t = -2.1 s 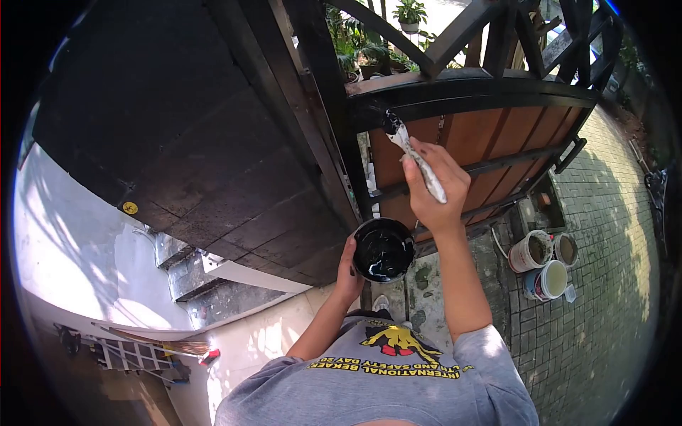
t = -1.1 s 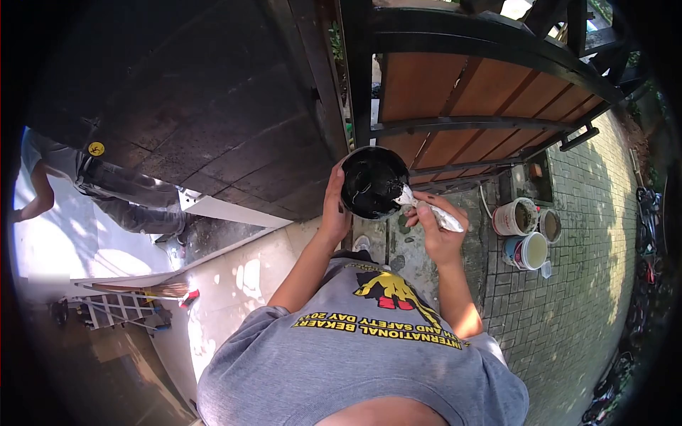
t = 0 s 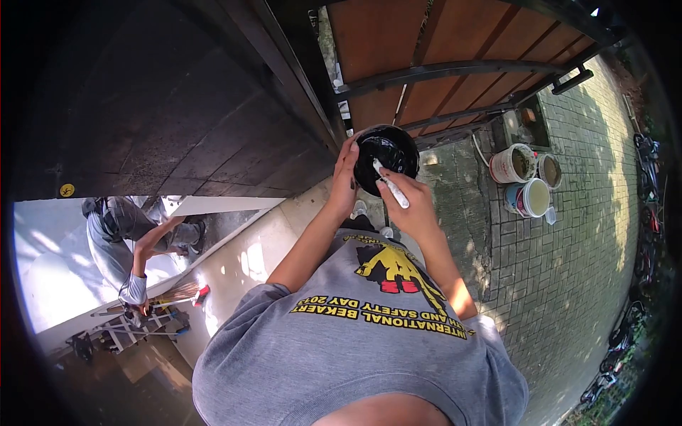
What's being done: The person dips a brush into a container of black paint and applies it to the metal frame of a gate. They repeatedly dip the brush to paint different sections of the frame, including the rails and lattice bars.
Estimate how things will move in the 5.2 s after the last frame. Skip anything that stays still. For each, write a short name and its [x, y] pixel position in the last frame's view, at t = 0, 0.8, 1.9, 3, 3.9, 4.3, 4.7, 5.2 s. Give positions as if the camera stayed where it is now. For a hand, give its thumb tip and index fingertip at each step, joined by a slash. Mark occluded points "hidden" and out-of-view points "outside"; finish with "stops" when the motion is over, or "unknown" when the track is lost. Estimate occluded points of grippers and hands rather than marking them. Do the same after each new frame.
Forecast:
white-handled paintbrush: [387, 180] [413, 179] [473, 185] [614, 93] hidden hidden hidden hidden
round container of black paint: [385, 161] [382, 167] [445, 157] [584, 76] [535, 102] [532, 108] stops
left hand: [352, 143]/[365, 132] [351, 150]/[363, 142] [420, 128]/[434, 129] [564, 29]/[569, 40] [514, 65]/[525, 80] [513, 73]/[519, 84] [506, 74]/[512, 83] [506, 74]/[512, 84]
right hand: [381, 185]/[382, 171] [434, 176]/[413, 172] [489, 197]/[475, 180] [638, 117]/[620, 93] unknown

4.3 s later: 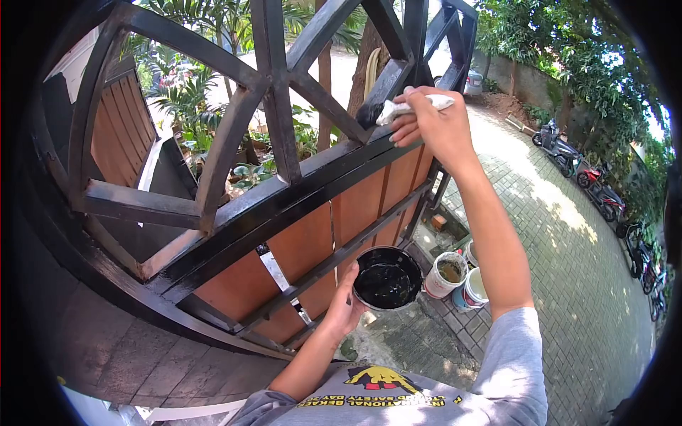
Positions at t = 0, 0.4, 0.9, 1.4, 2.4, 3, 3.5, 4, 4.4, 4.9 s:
white-handled paintbrush: [403, 108] [418, 79] [405, 91] [412, 78] [402, 104] [414, 95] [418, 101] [412, 39] [410, 45] [398, 38]
right hand: [409, 86]/[396, 100] [420, 60]/[412, 73] [410, 99]/[400, 84] [416, 95]/[410, 77] [405, 113]/[394, 103] [413, 99]/[404, 94] [417, 104]/[410, 97] [420, 65]/[409, 45] [416, 64]/[402, 44] [398, 57]/[408, 52]

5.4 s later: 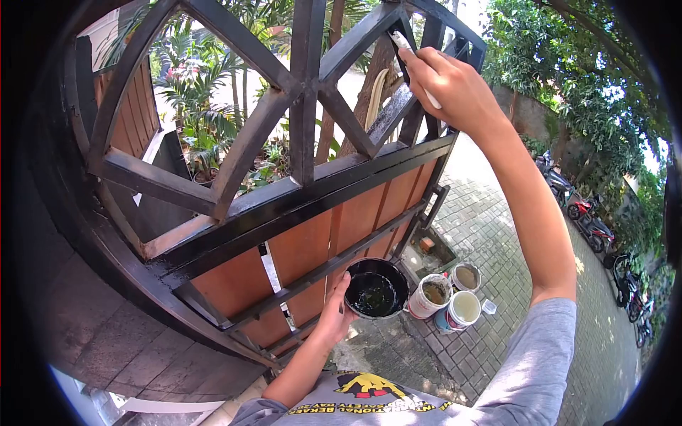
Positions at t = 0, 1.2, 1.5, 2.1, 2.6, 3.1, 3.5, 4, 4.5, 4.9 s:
white-handled paintbrush: [411, 62] [429, 94] [430, 89] [429, 89] [407, 106] [412, 105] [409, 115] [412, 126] stops
left hand: [346, 274]/[359, 270] [354, 275]/[367, 270] [355, 274]/[366, 270] [354, 275]/[365, 271] [355, 279]/[367, 276] [353, 280]/[365, 276] [352, 279]/[366, 277] [351, 281]/[364, 278] [350, 289]/[356, 280] [339, 280]/[347, 271]
right hand: [412, 82]/[409, 61] [430, 104]/[425, 92] [430, 100]/[423, 83] [430, 104]/[431, 93] [420, 120]/[406, 109] [413, 116]/[405, 107] [406, 113]/[401, 113] [407, 117]/[404, 125] [406, 127]/[404, 137] [410, 128]/[408, 137]

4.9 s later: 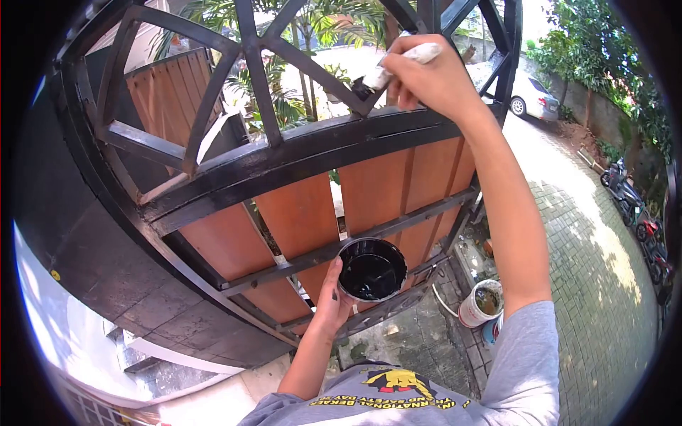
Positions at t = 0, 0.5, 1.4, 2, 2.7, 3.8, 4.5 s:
white-handled paintbrush: [391, 68] [382, 59] [388, 37] [363, 30] [368, 22] [372, 33] [348, 26]
round container of black paint: [371, 271] [380, 264] [373, 276] [364, 285] [388, 281] [384, 281] [379, 278]
left hand: [335, 260]/[353, 253] [347, 264]/[355, 252] [344, 287]/[347, 271] [338, 298]/[338, 282] [368, 302]/[361, 283] [365, 301]/[359, 283] [358, 298]/[356, 279]
right hand: [383, 66]/[388, 80] [382, 57]/[371, 72] [387, 36]/[376, 43] [372, 27]/[363, 21] [372, 9]/[368, 19] [368, 23]/[371, 32] [351, 32]/[346, 37]

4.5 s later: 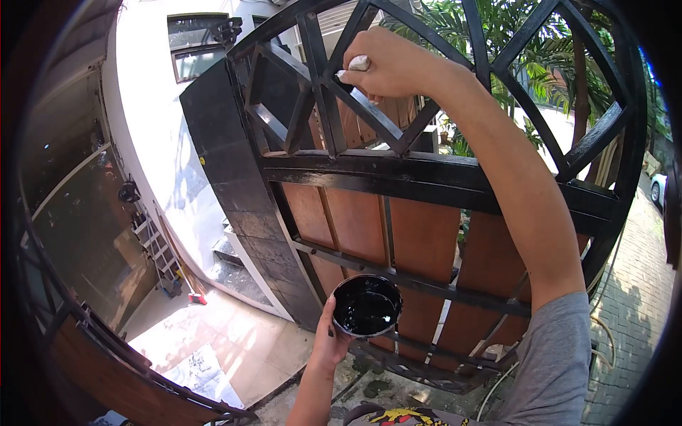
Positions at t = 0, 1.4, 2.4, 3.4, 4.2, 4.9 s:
white-handled paintbrush: [350, 71] [374, 93] [384, 98] [367, 49] [356, 65] [356, 55]
round container of black paint: [365, 306] [367, 302] [361, 301] [354, 301] [351, 300] [345, 300]
left hand: [329, 298]/[350, 291] [335, 287]/[356, 284] [330, 286]/[352, 283] [324, 286]/[342, 282] [320, 285]/[341, 284] [314, 285]/[334, 281]
right hand: [344, 78]/[357, 80] [359, 89]/[377, 102] [370, 93]/[386, 105] [350, 51]/[359, 51] [342, 65]/[357, 82] [350, 39]/[356, 45]

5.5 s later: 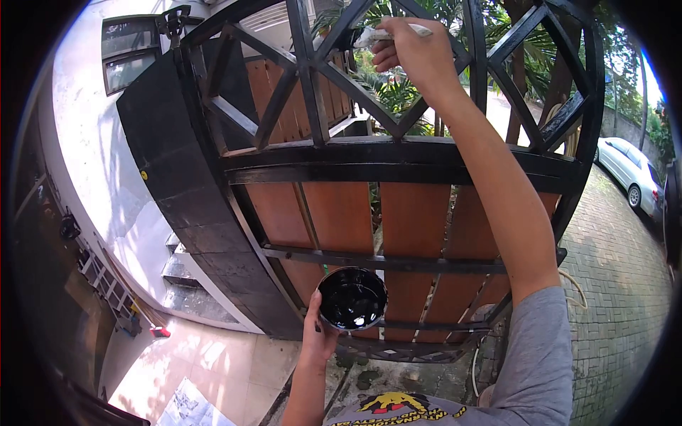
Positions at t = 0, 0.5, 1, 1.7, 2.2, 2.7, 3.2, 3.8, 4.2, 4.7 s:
white-handled paintbrush: [382, 35] [361, 52] [375, 35] [406, 9] [380, 21] [388, 24] [385, 24] [357, 40] [355, 59] [355, 56]
right hand: [394, 17]/[381, 27] [358, 39]/[352, 58] [379, 23]/[363, 42] [400, 1]/[388, 11] [373, 13]/[369, 23] [382, 27]/[387, 20] [379, 37]/[386, 34] [349, 52]/[355, 45] [351, 65]/[351, 54] [352, 55]/[352, 51]

